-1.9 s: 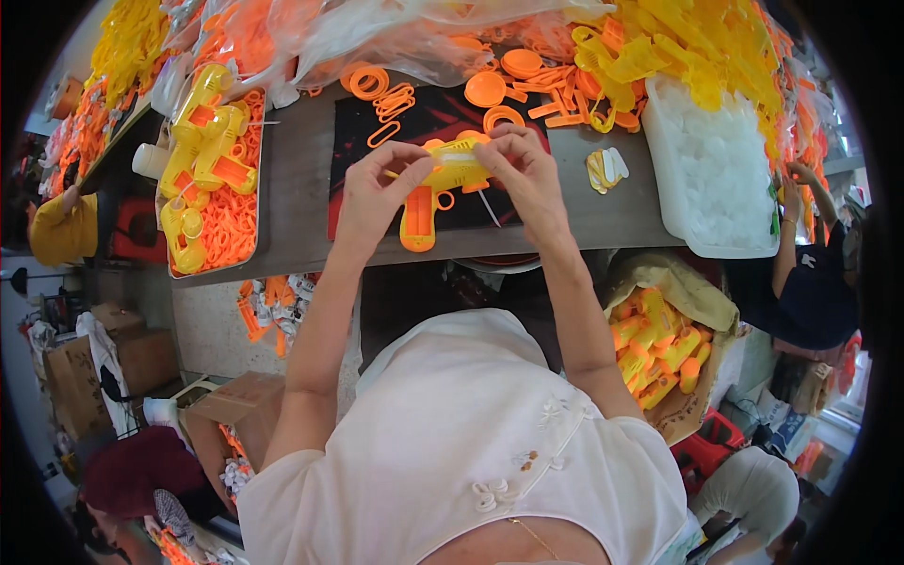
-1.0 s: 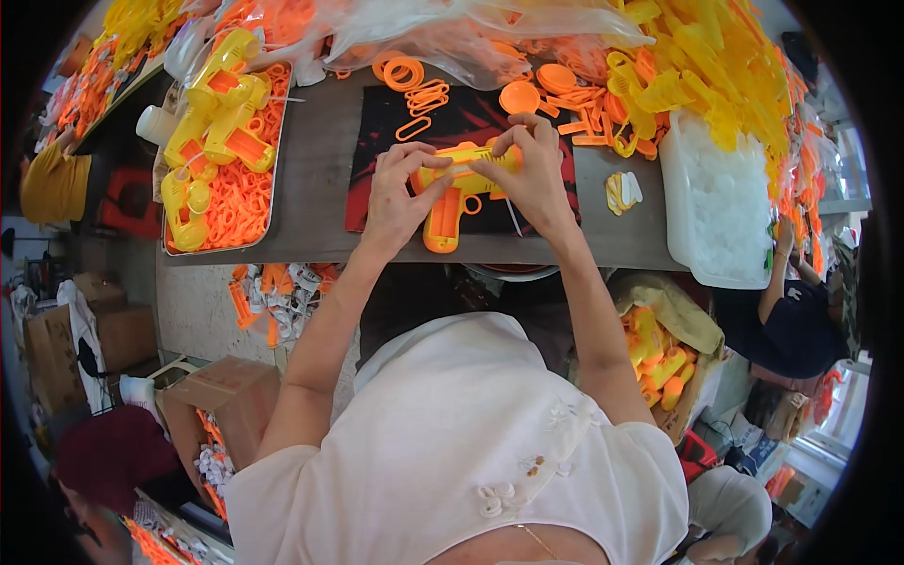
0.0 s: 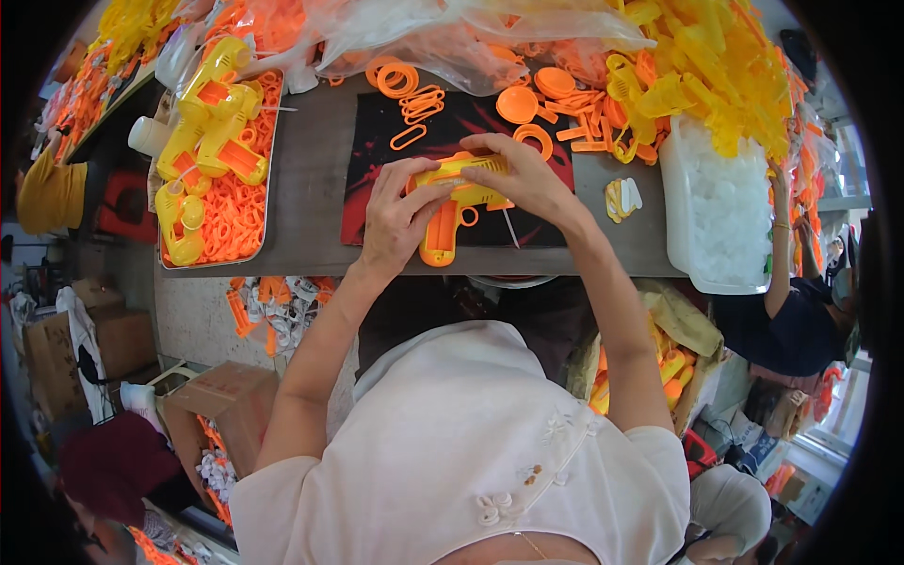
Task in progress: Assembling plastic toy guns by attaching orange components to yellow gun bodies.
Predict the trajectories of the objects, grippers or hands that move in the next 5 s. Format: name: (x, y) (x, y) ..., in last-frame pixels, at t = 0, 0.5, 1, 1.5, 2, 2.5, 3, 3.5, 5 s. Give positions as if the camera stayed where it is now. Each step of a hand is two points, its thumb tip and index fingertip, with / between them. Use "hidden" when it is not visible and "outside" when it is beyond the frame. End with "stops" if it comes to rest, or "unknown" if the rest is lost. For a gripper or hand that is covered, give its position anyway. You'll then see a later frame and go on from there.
yellow toy gun: (455, 189) (442, 188) (405, 204) (465, 204) (459, 202) (472, 196) (443, 194) (443, 194) (476, 201)
orange oval loop: (408, 137) (408, 137) (415, 135) (465, 187) hidden hidden hidden hidden hidden
shiny oblong sticker: hidden hidden hidden hidden hidden hidden (563, 165) (533, 147) hidden
left hand: (445, 202)/(451, 186) (402, 199)/(385, 152) (394, 226)/(385, 167) (445, 163)/(454, 155) (454, 187)/(449, 165) (450, 185)/(445, 162) (560, 162)/(563, 119) (503, 151)/(498, 118) (459, 196)/(453, 177)
right hand: (468, 175)/(465, 146) (456, 207)/(447, 153) (436, 136)/(433, 127) (475, 175)/(476, 169) (484, 179)/(490, 173) (608, 189)/(608, 178) (565, 149)/(564, 146) (555, 160)/(549, 157) (496, 189)/(478, 174)

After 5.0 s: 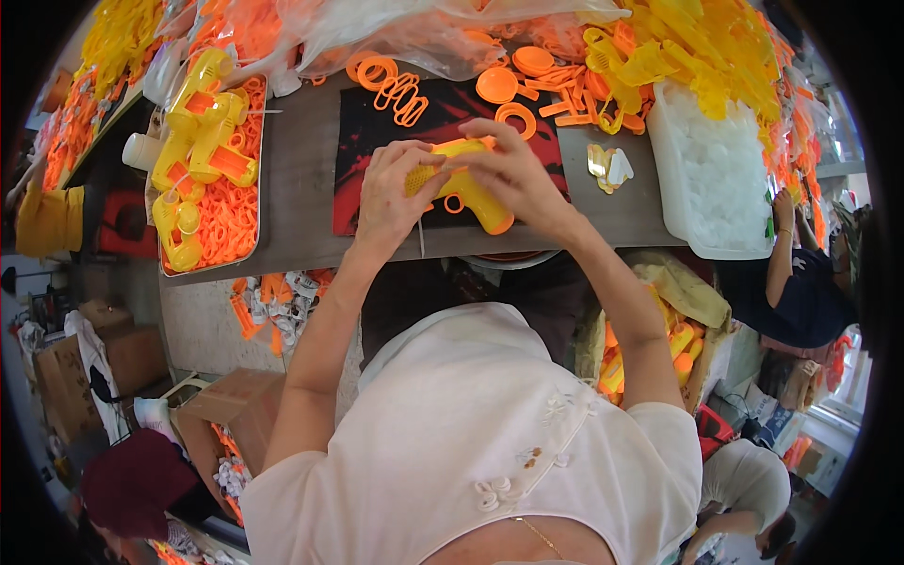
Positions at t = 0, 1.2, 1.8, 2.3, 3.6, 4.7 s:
yellow toy gun: (460, 181) (571, 312) hidden hidden hidden hidden
yellow toy gun: (202, 83) (202, 83) (202, 83) (202, 83) (420, 141) (458, 126)
orange muzzle ring: (377, 72) (377, 72) (377, 72) (377, 72) (451, 77) (507, 102)
left hand: (444, 178)/(436, 161) (527, 327)/(552, 261) (522, 300)/(540, 263) (187, 78)/(167, 81) (443, 169)/(409, 107) (491, 157)/(466, 99)
right hand: (481, 168)/(461, 155) (576, 331)/(591, 288) (687, 299)/(701, 299) (490, 192)/(485, 181) (496, 66)/(473, 47) (506, 120)/(497, 72)

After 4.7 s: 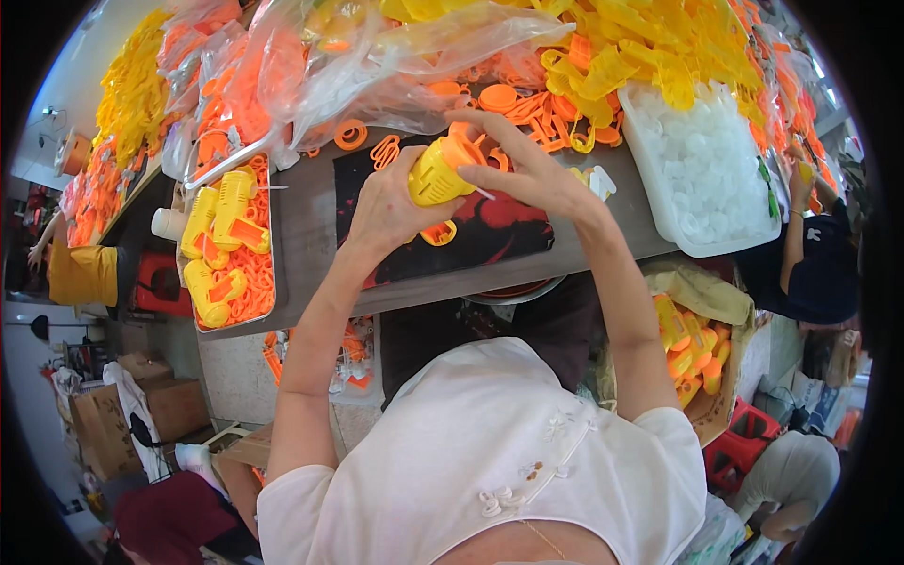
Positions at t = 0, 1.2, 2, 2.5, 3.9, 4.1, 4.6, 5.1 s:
yellow toy gun: (436, 178) (444, 177) (460, 259) (389, 236) (420, 180) (409, 191) (423, 196) (386, 210)
orange muzzle ring: (463, 151) (466, 155) (405, 171) (363, 183) (383, 155) (367, 163) (374, 177) hidden
left hand: (463, 203)/(434, 154) (466, 208)/(441, 146) (463, 270)/(480, 214) (373, 233)/(364, 182) (445, 194)/(396, 153) (422, 195)/(384, 161) (391, 243)/(328, 190) (403, 238)/(363, 203)
right hand: (463, 168)/(452, 124) (468, 167)/(456, 135) (454, 200)/(440, 208) (502, 131)/(506, 121) (463, 214)/(469, 214) (458, 220)/(467, 179) (425, 215)/(436, 180) (459, 148)/(458, 136)

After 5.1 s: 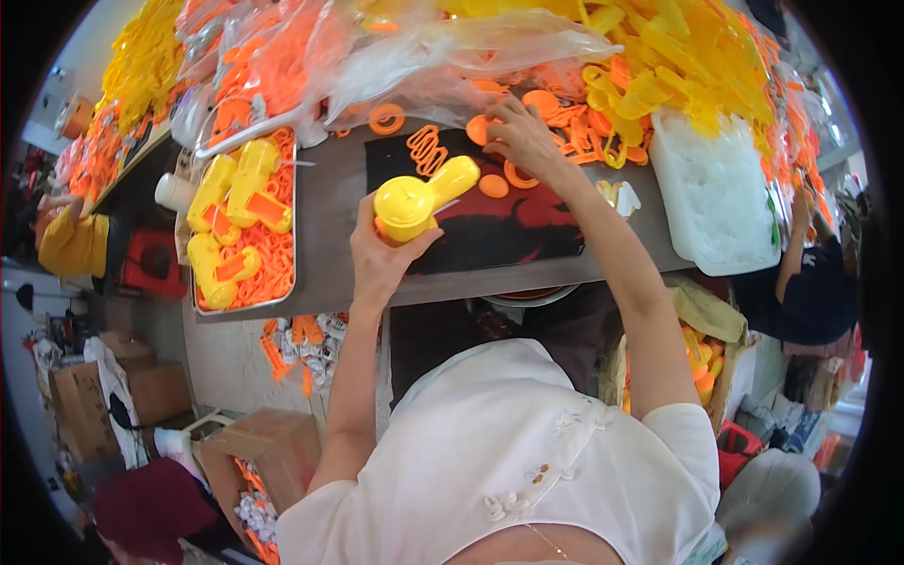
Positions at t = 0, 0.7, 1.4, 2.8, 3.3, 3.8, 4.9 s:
yellow toy gun: (417, 201) (503, 203) (525, 259) (462, 254) (485, 251) (504, 255) (482, 256)
orange sight strip: hidden (482, 212) hidden (416, 247) hidden hidden hidden
large round orange cap: hidden (516, 189) hidden (448, 217) (474, 217) (492, 218) (465, 234)
small oval orange cap: (493, 185) (493, 185) (493, 185) (531, 221) (556, 232) hidden (545, 235)
left hand: (439, 230)/(399, 190) (524, 228)/(504, 171) (521, 279)/(539, 228) (469, 260)/(439, 196) (495, 265)/(468, 194) (514, 261)/(485, 198) (480, 274)/(453, 200)
right hand: (491, 147)/(491, 135) (526, 161)/(519, 162) (519, 199)/(504, 215) (521, 211)/(507, 202) (532, 176)/(491, 191) (545, 177)/(503, 195) (549, 181)/(504, 188)

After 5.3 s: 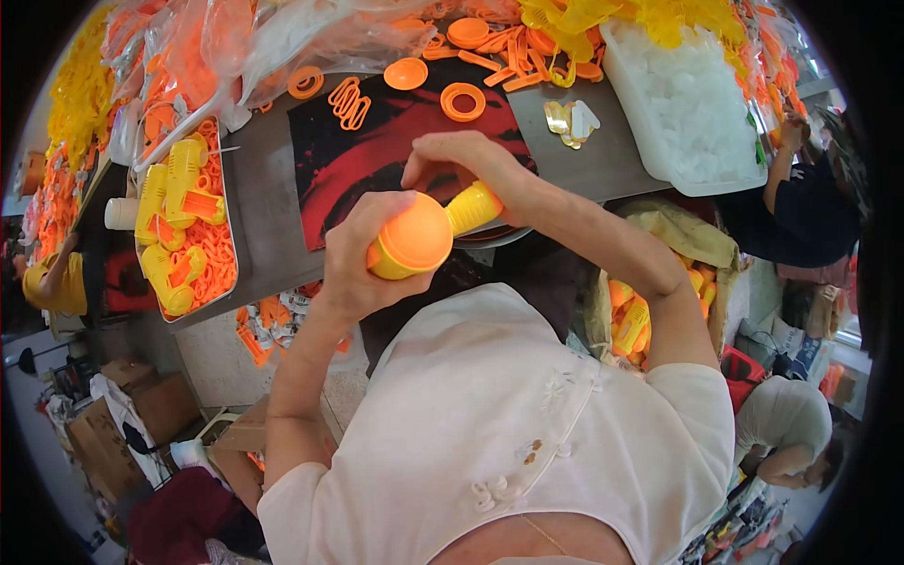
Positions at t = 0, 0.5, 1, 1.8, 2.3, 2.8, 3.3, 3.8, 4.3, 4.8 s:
yellow toy gun: (431, 230) (408, 206) (364, 212) stops
orange muzzle ring: hidden (366, 156) (325, 167) stops
large round orange cap: (417, 232) (441, 265) (379, 258) hidden hidden hidden hidden hidden hidden hidden
small oval orange cap: (467, 187) (449, 201) (434, 213) stops
clear plastic bag of parts: (367, 24) (367, 24) (367, 24) (367, 24) outside outside outside outside (365, 5) (365, 5)
left hand: (433, 267)/(414, 208) (355, 209)/(323, 160) (355, 182)/(340, 172) (357, 187)/(342, 176) (355, 184)/(342, 175) (353, 185)/(341, 174) stops
right hand: (418, 143)/(408, 184) (454, 179)/(473, 191) (434, 42)/(444, 31) (416, 20)/(410, 5) outside outside outside (423, 2)/outside (445, 37)/(432, 19) (435, 37)/(433, 29)

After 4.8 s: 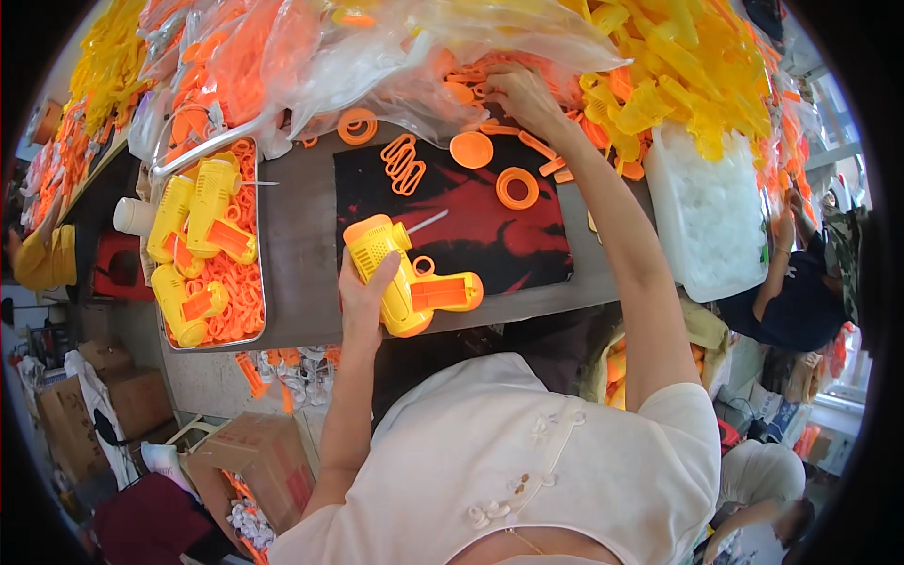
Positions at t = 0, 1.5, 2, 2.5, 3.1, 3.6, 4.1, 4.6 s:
yellow toy gun: (401, 280) (472, 243) (472, 247) (430, 255) (456, 243) (456, 243) (465, 253) (462, 259)
orange muzzle ring: (367, 229) (454, 190) (462, 186) (472, 231) (514, 227) (514, 227) hidden hidden
orange sight strip: hidden hidden hidden (414, 223) (455, 208) (455, 208) hidden hidden
large round orange cap: hidden hidden hidden hidden (409, 240) (409, 240) (429, 246) (422, 248)
small oval orange cap: (476, 291) (520, 314) (499, 319) (409, 333) (438, 315) (438, 315) (467, 315) (461, 320)
small orange collar ring: hidden (490, 228) (475, 249) (462, 267) (497, 256) (497, 256) hidden hidden
orange oval loop: hidden hidden hidden hidden (430, 160) (432, 176) (463, 230) hidden
left hand: (394, 256)/(376, 234) (496, 236)/(442, 162) (493, 223)/(456, 165) (408, 277)/(397, 235) (447, 237)/(431, 198) (417, 177)/(410, 176) (459, 259)/(445, 213) (444, 235)/(438, 212)
right hand: (488, 99)/(488, 90) (496, 227)/(504, 204) (507, 211)/(476, 198) (438, 177)/(429, 166) (439, 169)/(437, 164) (442, 178)/(453, 153) (462, 224)/(468, 216) (473, 234)/(478, 223)

